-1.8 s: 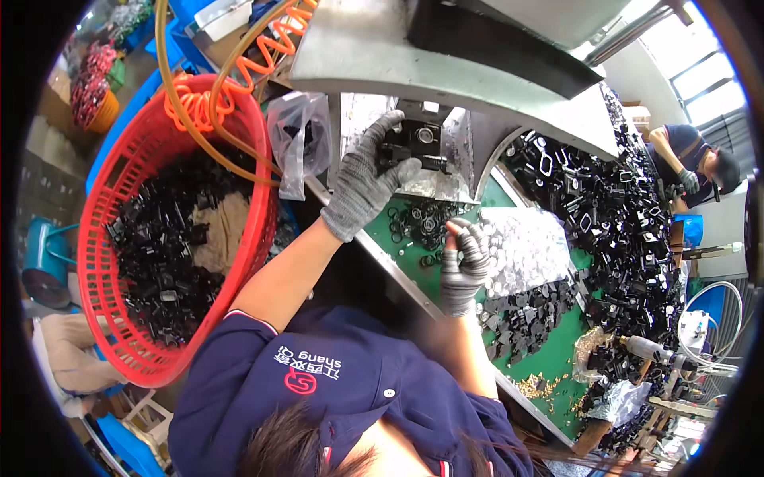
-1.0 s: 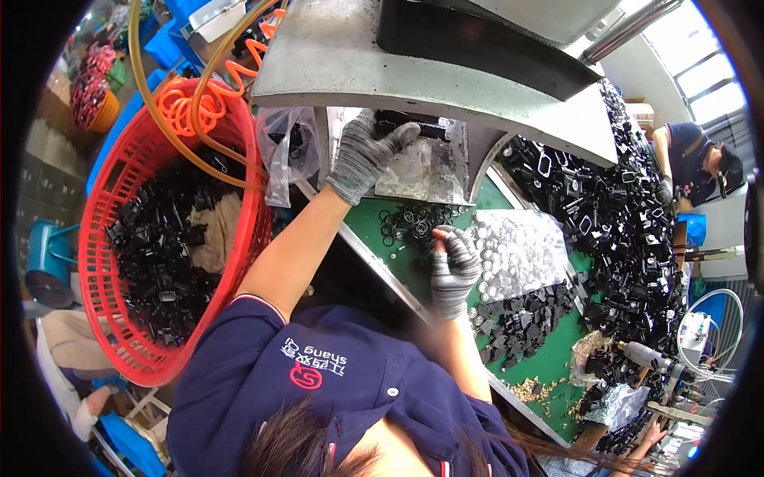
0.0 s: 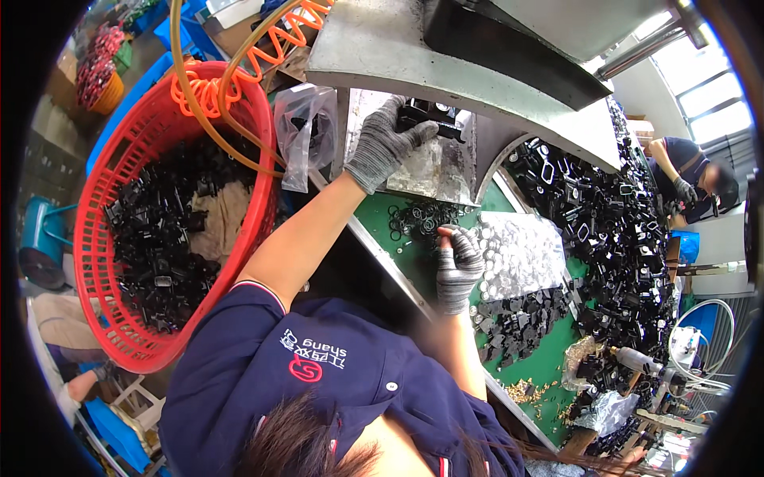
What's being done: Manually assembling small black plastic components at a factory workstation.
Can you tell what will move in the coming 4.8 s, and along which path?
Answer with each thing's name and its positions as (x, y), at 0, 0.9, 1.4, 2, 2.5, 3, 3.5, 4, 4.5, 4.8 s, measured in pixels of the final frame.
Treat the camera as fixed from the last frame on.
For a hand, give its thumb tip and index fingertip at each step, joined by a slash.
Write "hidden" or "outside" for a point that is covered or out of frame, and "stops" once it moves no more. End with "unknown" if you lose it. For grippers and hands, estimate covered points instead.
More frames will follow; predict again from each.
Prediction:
black plastic camera housing: hidden hidden hidden hidden hidden hidden (213, 262) (354, 296) (389, 284) (388, 264)
left hand: (434, 130)/(417, 109) (439, 137)/(424, 121) (434, 148)/(425, 123) (342, 276)/(349, 224) (222, 265)/(215, 242) (214, 268)/(208, 262) (211, 281)/(203, 261) (345, 309)/(366, 277) (363, 328)/(393, 263) (384, 294)/(385, 239)
right hand: (443, 238)/(441, 232) (443, 241)/(441, 235) (460, 238)/(459, 229) (508, 217)/(511, 203) (578, 184)/(578, 179) (551, 206)/(548, 192) (483, 227)/(480, 218) (381, 310)/(362, 249) (403, 281)/(413, 254) (433, 251)/(438, 236)

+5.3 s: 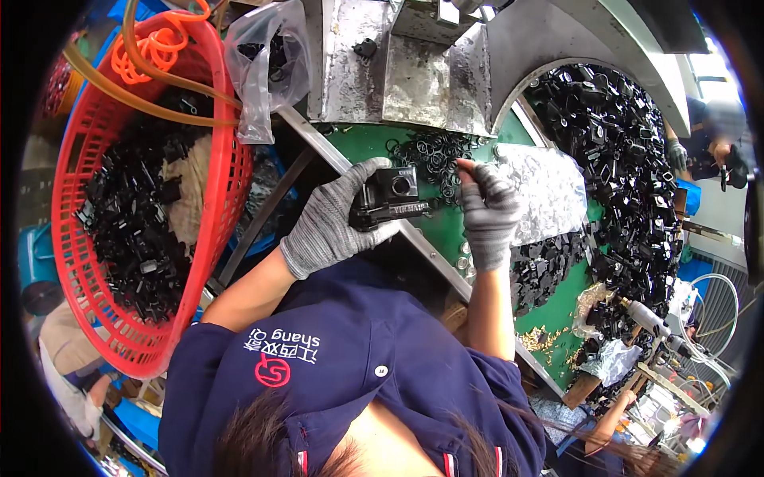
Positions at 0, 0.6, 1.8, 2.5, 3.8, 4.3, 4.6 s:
black plastic camera housing: (390, 197) (403, 203) (404, 204) (404, 212) (404, 205) (422, 203) (418, 197)
left hand: (392, 231)/(384, 163) (406, 238)/(412, 164) (409, 236)/(415, 164) (407, 243)/(421, 173) (402, 233)/(402, 170) (417, 233)/(428, 160) (414, 229)/(423, 152)
right hand: (458, 175)/(462, 161) (430, 199)/(434, 168) (430, 219)/(432, 194) (431, 221)/(437, 206) (477, 238)/(484, 229) (444, 198)/(449, 184) (449, 185)/(452, 166)

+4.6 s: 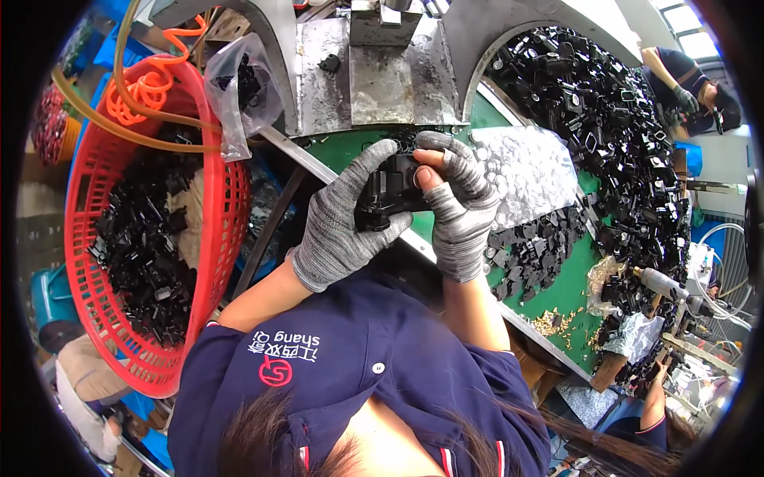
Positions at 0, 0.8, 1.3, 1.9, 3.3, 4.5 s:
black plastic camera housing: (392, 190) (379, 59) (378, 54) (379, 47) hidden hidden
left hand: (396, 222)/(389, 146) (385, 68)/(368, 35) (383, 52)/(373, 35) (384, 44)/(374, 32) (188, 194)/(177, 171) (248, 213)/(235, 207)
right hand: (418, 173)/(418, 155) (434, 161)/(425, 154) (429, 161)/(420, 157) (429, 163)/(419, 162) (443, 144)/(442, 130) (445, 159)/(447, 151)

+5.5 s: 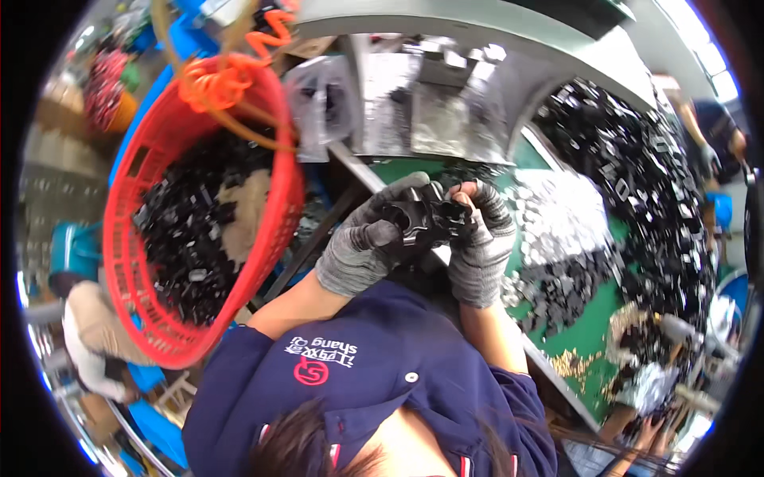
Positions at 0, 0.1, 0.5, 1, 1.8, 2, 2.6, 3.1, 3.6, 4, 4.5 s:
black plastic camera housing: (424, 218) (450, 223) (418, 238) (416, 219) (403, 243) (410, 226) (437, 220) (431, 216) (440, 132) (442, 87) (442, 85)
left hand: (385, 226)/(419, 174) (433, 225)/(448, 183) (402, 256)/(432, 204) (406, 254)/(421, 184) (394, 268)/(412, 211) (408, 254)/(412, 200) (435, 246)/(436, 189) (432, 242)/(434, 178) (442, 155)/(426, 106) (448, 91)/(438, 70) (447, 86)/(438, 72)
right hand: (460, 197)/(458, 185) (476, 204)/(477, 195) (425, 234)/(431, 223) (434, 229)/(439, 219) (423, 246)/(424, 231) (487, 206)/(491, 192) (465, 225)/(472, 205) (449, 222)/(456, 205) (479, 206)/(483, 193) (469, 209)/(469, 201) (471, 209)/(471, 202)

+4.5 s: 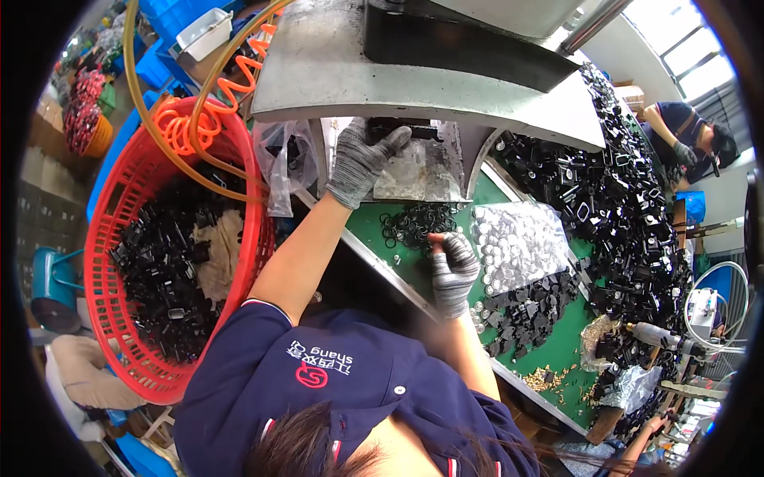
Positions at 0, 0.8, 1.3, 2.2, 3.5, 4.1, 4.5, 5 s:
black plastic camera housing: (401, 129) (416, 171) hidden hidden hidden hidden hidden hidden
black plastic camera housing: hidden hidden hidden hidden (392, 253) (398, 270) (401, 271) (382, 279)
left hand: (405, 131)/(397, 115) (422, 187)/(412, 142) (332, 300)/(333, 256) (253, 240)/(244, 229) (392, 272)/(391, 220) (392, 289)/(400, 235) (397, 294)/(401, 238) (381, 304)/(385, 250)
right hand: (434, 245)/(433, 239) (456, 229)/(460, 208) (626, 171)/(618, 155) (449, 240)/(447, 231) (406, 260)/(410, 252) (404, 273)/(405, 239) (408, 276)/(408, 242) (409, 282)/(407, 256)

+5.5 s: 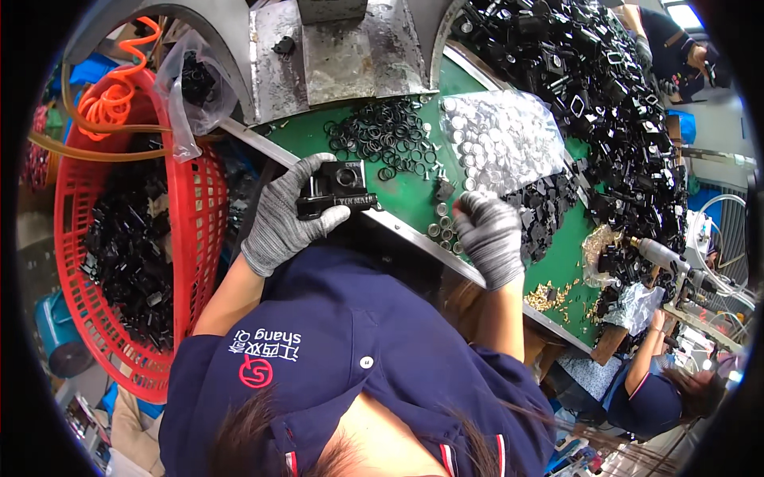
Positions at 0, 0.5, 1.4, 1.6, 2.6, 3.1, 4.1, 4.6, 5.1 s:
black plastic camera housing: (337, 190) (360, 191) (338, 91) (332, 43) (329, 27) (334, 23) (364, 82) (381, 116) hidden
left hand: (345, 215)/(334, 160) (368, 221)/(352, 155) (348, 118)/(312, 58) (343, 65)/(314, 27) (330, 21)/(318, 5) (343, 19)/(326, 14) (352, 50)/(325, 21) (379, 137)/(371, 73) (271, 206)/(255, 157)
right hand: (454, 208)/(460, 203) (436, 199)/(439, 193) (412, 134)/(412, 113) (407, 137)/(405, 128) (395, 147)/(390, 142) (397, 145)/(392, 140) (399, 149)/(394, 145) (419, 111)/(408, 90) (582, 60)/(578, 48)

